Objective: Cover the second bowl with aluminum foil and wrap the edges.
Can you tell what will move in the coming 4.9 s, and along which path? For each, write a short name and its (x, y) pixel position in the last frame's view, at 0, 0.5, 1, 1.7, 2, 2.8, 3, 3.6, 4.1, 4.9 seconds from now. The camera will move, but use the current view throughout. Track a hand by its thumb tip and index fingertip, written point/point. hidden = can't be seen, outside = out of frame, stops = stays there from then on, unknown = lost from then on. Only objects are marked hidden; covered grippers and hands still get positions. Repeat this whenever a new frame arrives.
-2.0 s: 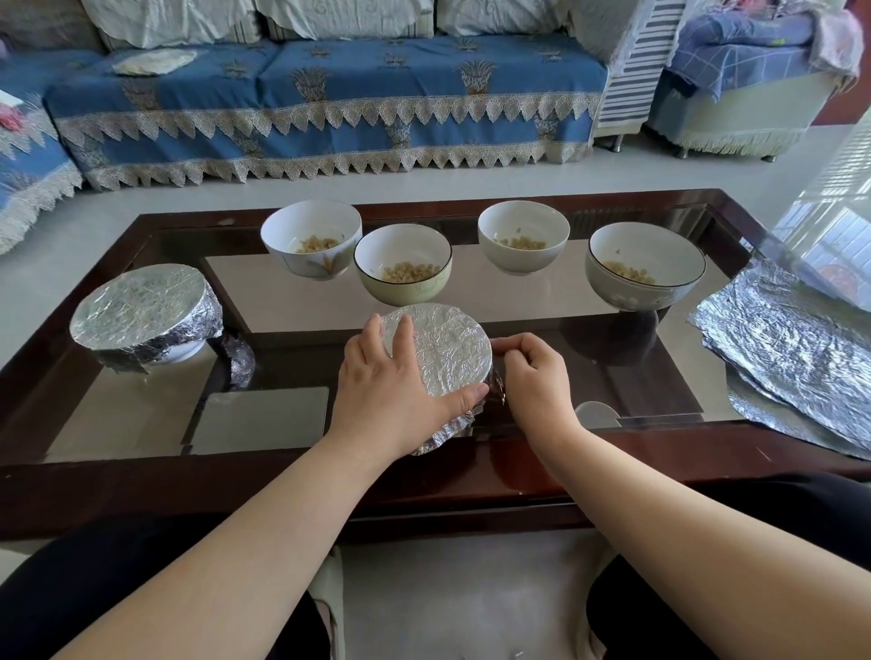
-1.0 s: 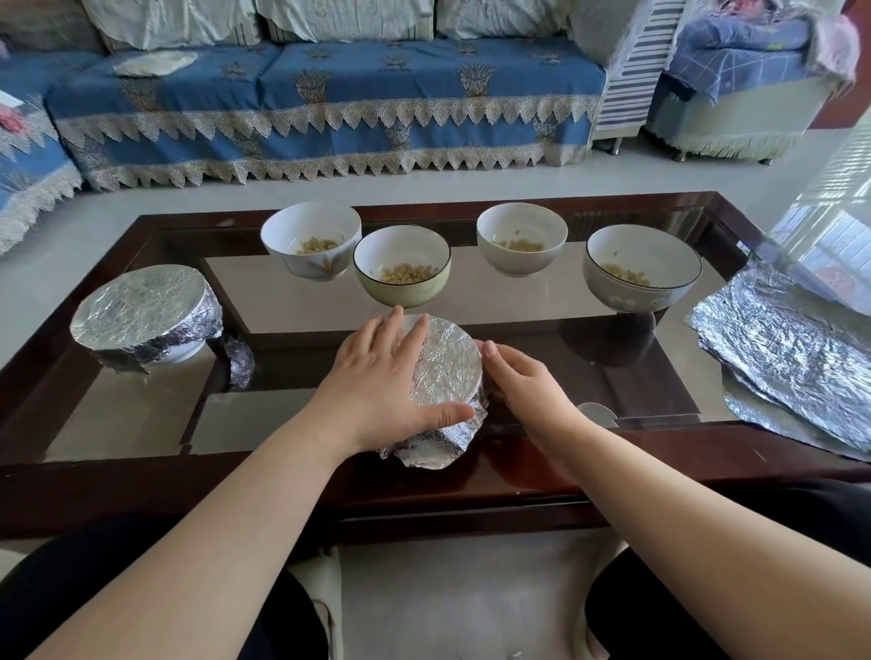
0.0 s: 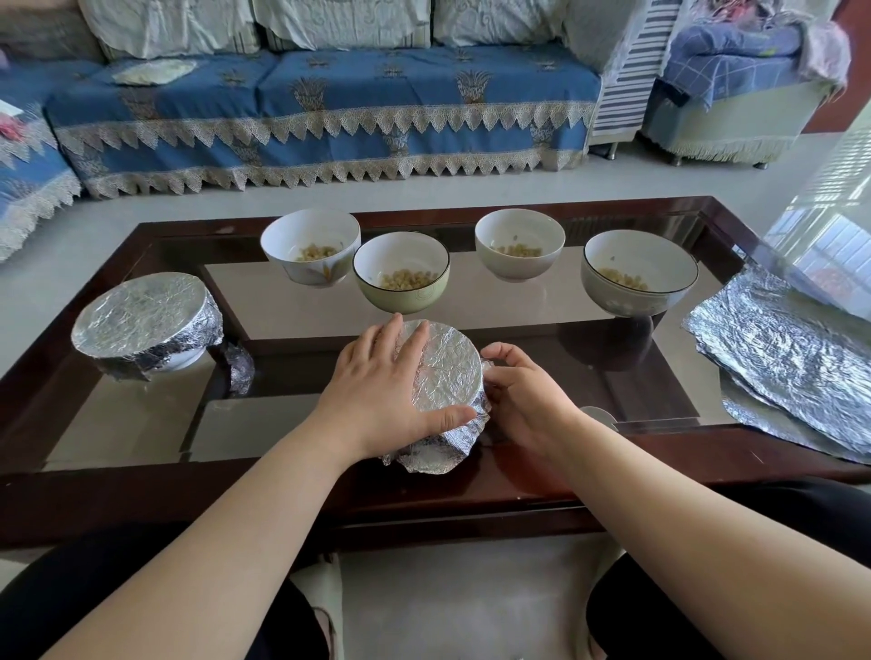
right hand: (476, 380)/(478, 359) (472, 358)/(472, 354) (473, 360)/(459, 365) (470, 367)/(463, 359) (477, 361)/(462, 358) (473, 357)/(470, 370) (474, 353)/(471, 372) (469, 352)/(467, 365) (458, 356)/(461, 362) (477, 348)/(486, 384)

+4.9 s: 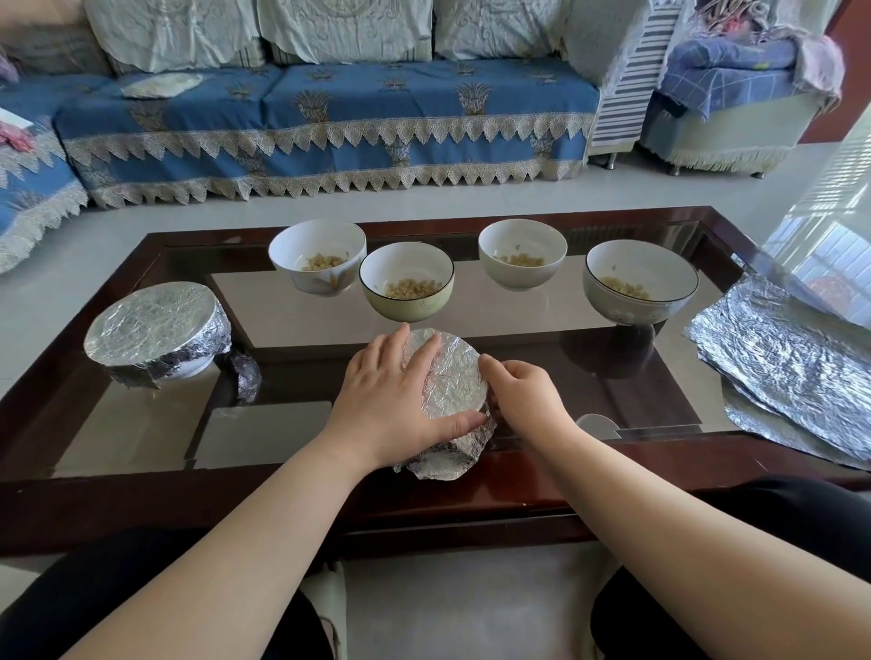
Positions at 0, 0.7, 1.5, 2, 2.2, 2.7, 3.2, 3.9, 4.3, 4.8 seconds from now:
left hand: (477, 414)/(437, 326) (492, 410)/(426, 340) (488, 419)/(438, 333) (489, 418)/(439, 334) (489, 418)/(441, 335) (489, 416)/(463, 344) (493, 407)/(435, 334) (484, 422)/(423, 334) (481, 420)/(426, 334) (481, 418)/(459, 346)
right hand: (481, 356)/(491, 391) (461, 347)/(467, 368) (480, 376)/(461, 364) (490, 369)/(472, 383) (485, 371)/(472, 387) (485, 383)/(488, 372) (484, 371)/(476, 367) (487, 367)/(486, 390) (479, 371)/(482, 381) (508, 375)/(483, 358)

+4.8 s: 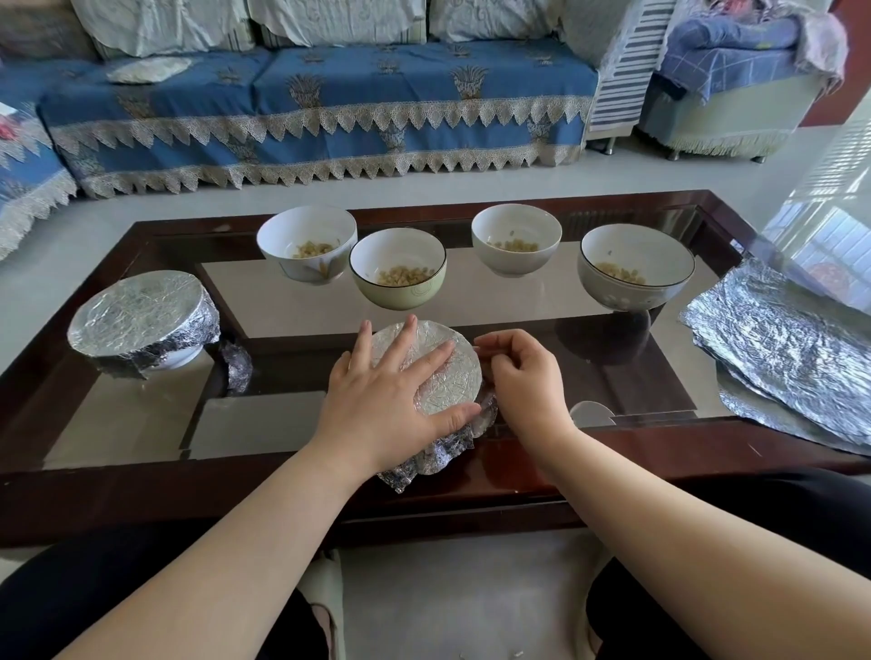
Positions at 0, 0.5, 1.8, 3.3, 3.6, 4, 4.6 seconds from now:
left hand: (472, 405)/(450, 333) (480, 402)/(409, 323) (475, 405)/(416, 326) (461, 396)/(410, 321) stops
right hand: (501, 362)/(474, 345) (468, 358)/(468, 350) (475, 351)/(480, 381) (485, 398)/(457, 370) (479, 377)/(451, 366) (467, 373)/(442, 363) (474, 359)/(465, 375)

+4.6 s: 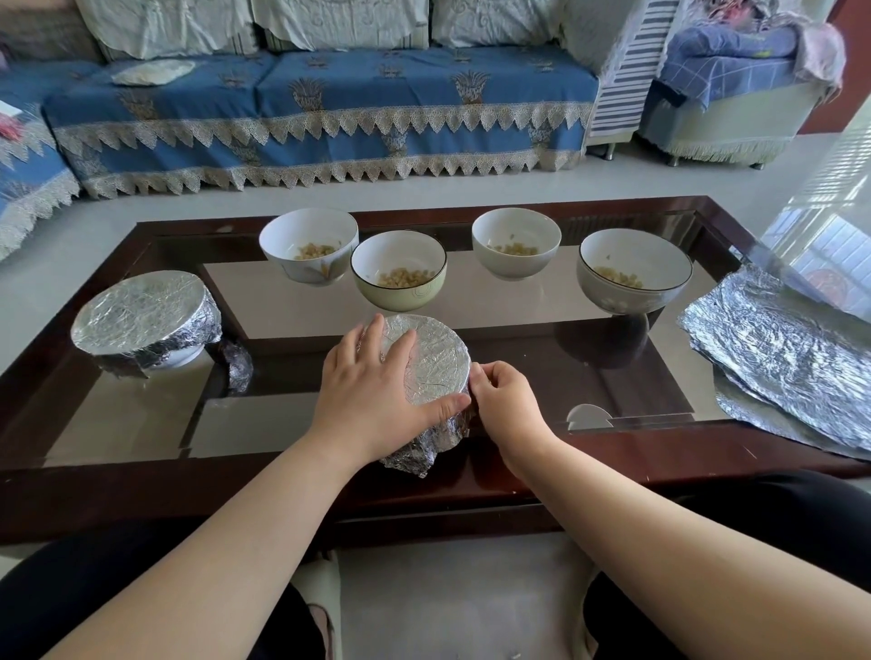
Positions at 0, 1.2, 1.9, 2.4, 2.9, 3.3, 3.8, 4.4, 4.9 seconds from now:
left hand: (463, 398)/(409, 322) (461, 395)/(410, 324) (459, 392)/(409, 323) (451, 398)/(394, 325) (459, 415)/(415, 316) (464, 414)/(411, 321) (463, 411)/(409, 321) stops
right hand: (473, 361)/(464, 377) (457, 378)/(456, 381) (457, 342)/(450, 376) (455, 318)/(468, 354) (448, 325)/(452, 359) (450, 329)/(447, 363) (460, 306)/(444, 355) (471, 357)/(463, 373) (483, 353)/(468, 372)

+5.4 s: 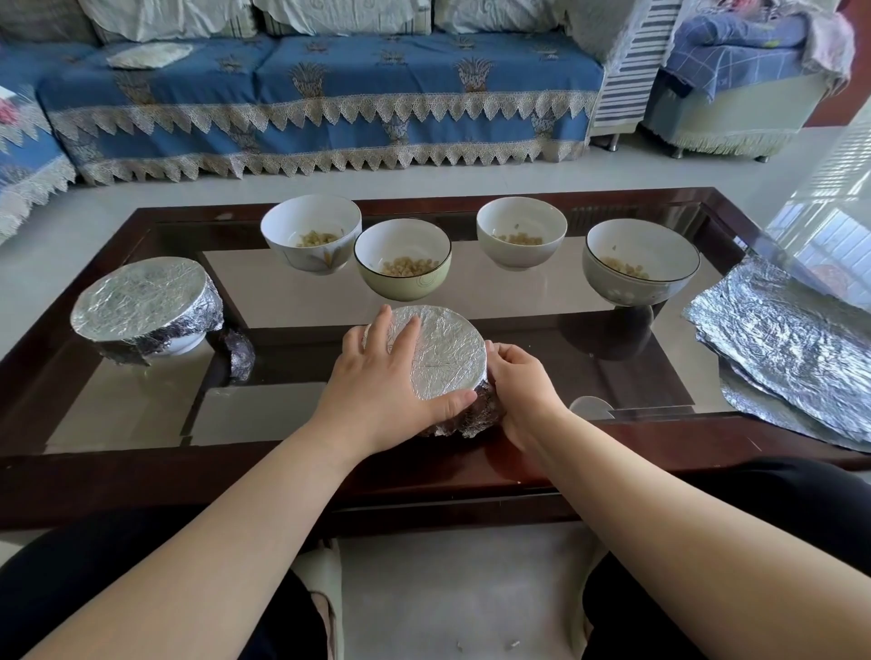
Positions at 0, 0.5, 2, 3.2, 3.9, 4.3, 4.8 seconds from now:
right hand: (475, 343)/(472, 357) (494, 370)/(476, 350) (467, 348)/(449, 335) (461, 354)/(465, 341) (451, 323)/(459, 334) (467, 324)/(481, 360) (469, 328)/(481, 363)

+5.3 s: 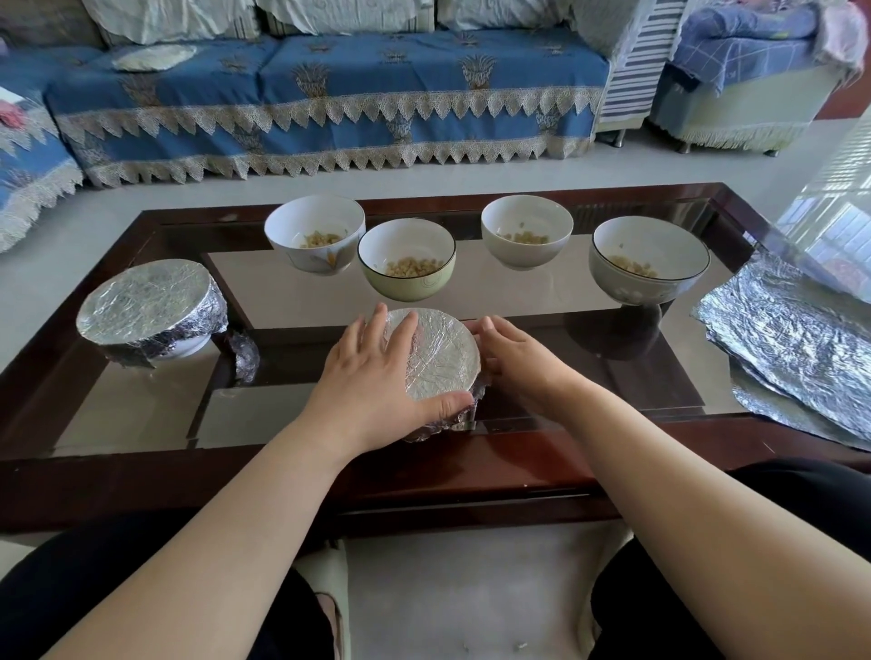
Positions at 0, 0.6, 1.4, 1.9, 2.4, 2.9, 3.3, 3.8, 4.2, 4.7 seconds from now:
foil-covered bowl: (423, 367) (417, 365) (417, 365) (415, 364) (414, 364) (410, 363) stops
left hand: (465, 396)/(410, 307) (454, 392)/(405, 310) (452, 393)/(407, 312) (451, 393)/(406, 312) (452, 391)/(405, 311) (455, 390)/(404, 311) (457, 390)/(404, 311) (452, 389)/(403, 310) (450, 388)/(402, 310) (459, 377)/(388, 308)
right hand: (476, 318)/(453, 333) (475, 336)/(460, 338) (471, 339)/(461, 342) (462, 340)/(453, 340) (450, 337)/(447, 346) (472, 331)/(486, 371) (453, 336)/(461, 374) (454, 342)/(440, 357) (457, 337)/(445, 352) (441, 312)/(437, 350)

